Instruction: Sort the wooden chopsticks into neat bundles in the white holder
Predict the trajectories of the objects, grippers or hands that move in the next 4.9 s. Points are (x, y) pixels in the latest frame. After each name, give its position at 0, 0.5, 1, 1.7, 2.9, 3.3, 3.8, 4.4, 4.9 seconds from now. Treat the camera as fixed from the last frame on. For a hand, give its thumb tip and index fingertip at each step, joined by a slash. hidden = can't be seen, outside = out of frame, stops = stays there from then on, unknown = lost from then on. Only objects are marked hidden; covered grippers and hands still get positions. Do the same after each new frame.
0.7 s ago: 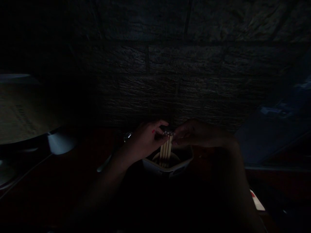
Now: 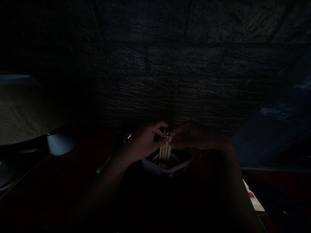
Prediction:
left hand: (170, 138)/(170, 127) (169, 138)/(170, 128) (167, 138)/(170, 129) (167, 139)/(170, 129) (163, 139)/(165, 129) (165, 140)/(167, 128) (168, 139)/(170, 129) (169, 138)/(170, 129) (166, 142)/(167, 129)

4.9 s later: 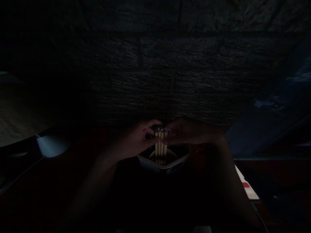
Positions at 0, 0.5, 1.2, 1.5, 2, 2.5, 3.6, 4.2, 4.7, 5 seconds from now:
left hand: (162, 139)/(163, 125) (162, 136)/(164, 125) (164, 137)/(166, 125) (164, 137)/(166, 126) (163, 138)/(165, 127) (165, 138)/(168, 128) (165, 137)/(167, 130) (164, 137)/(167, 127) (161, 139)/(162, 123) (160, 138)/(161, 125)
right hand: (164, 144)/(161, 142) (162, 140)/(160, 142) (164, 140)/(165, 142) (165, 142)/(167, 143) (165, 142)/(167, 145) (164, 145)/(167, 147) (166, 145)/(169, 147) (168, 145)/(168, 147) (170, 146)/(169, 147) (170, 144)/(173, 147)

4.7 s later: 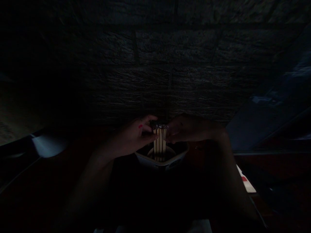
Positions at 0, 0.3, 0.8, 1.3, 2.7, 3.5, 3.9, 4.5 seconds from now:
right hand: (168, 144)/(167, 145) (168, 142)/(171, 145) (166, 141)/(172, 144) (164, 142)/(161, 139) (160, 137)/(159, 138) (163, 136)/(165, 138) (163, 138)/(165, 138) (166, 143)/(165, 141)

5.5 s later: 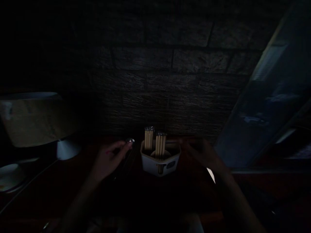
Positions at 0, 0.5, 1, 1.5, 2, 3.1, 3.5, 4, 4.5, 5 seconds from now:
left hand: (130, 145)/(129, 151) (135, 184)/(130, 193) (132, 183)/(129, 191) (143, 150)/(144, 148) (156, 144)/(155, 137) (158, 144)/(160, 141) (158, 146)/(160, 145) (160, 145)/(162, 145) (163, 145)/(163, 138) (166, 146)/(170, 142)
right hand: (180, 142)/(188, 155) (182, 187)/(192, 199) (184, 188)/(193, 200) (183, 179)/(190, 192) (166, 144)/(164, 137) (162, 146)/(160, 144) (163, 145)/(160, 144) (168, 142)/(169, 136) (170, 141)/(171, 141) (170, 143)/(170, 143)

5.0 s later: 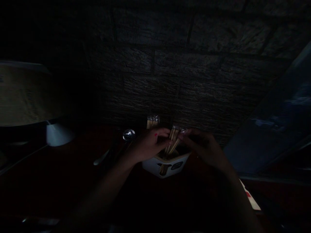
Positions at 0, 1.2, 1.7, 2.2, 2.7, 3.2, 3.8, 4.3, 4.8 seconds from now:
bundle of metal-capped wooden chopsticks: (173, 142) (167, 142) stops
left hand: (173, 142)/(178, 136) (169, 140)/(171, 136) (167, 139)/(170, 136) (168, 140)/(167, 140) (166, 141)/(167, 139) (167, 142)/(168, 139) (164, 140)/(165, 135) (163, 142)/(165, 137) (165, 141)/(166, 137)
right hand: (180, 138)/(179, 138) (172, 142)/(172, 133) (171, 142)/(170, 132) (170, 145)/(170, 132) (170, 143)/(169, 132) (168, 144)/(167, 135) (168, 143)/(166, 131) (168, 143)/(166, 139) (169, 142)/(167, 139)

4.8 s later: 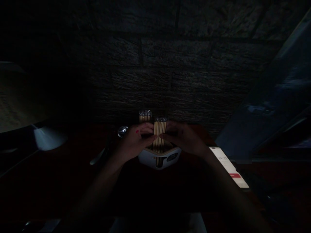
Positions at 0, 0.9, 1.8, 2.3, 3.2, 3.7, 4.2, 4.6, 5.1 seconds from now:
left hand: (158, 135)/(159, 131) (160, 137)/(160, 129) (160, 134)/(159, 130) (159, 135)/(159, 131) (156, 133)/(154, 128) (156, 134)/(154, 130) (155, 134)/(154, 129) (154, 131)/(153, 127) (155, 126)/(154, 122)
right hand: (162, 136)/(160, 133) (165, 139)/(163, 132) (165, 135)/(160, 130) (165, 137)/(159, 128) (166, 137)/(162, 133) (165, 137)/(161, 133) (165, 138)/(161, 134) (167, 134)/(163, 128) (167, 119)/(165, 119)

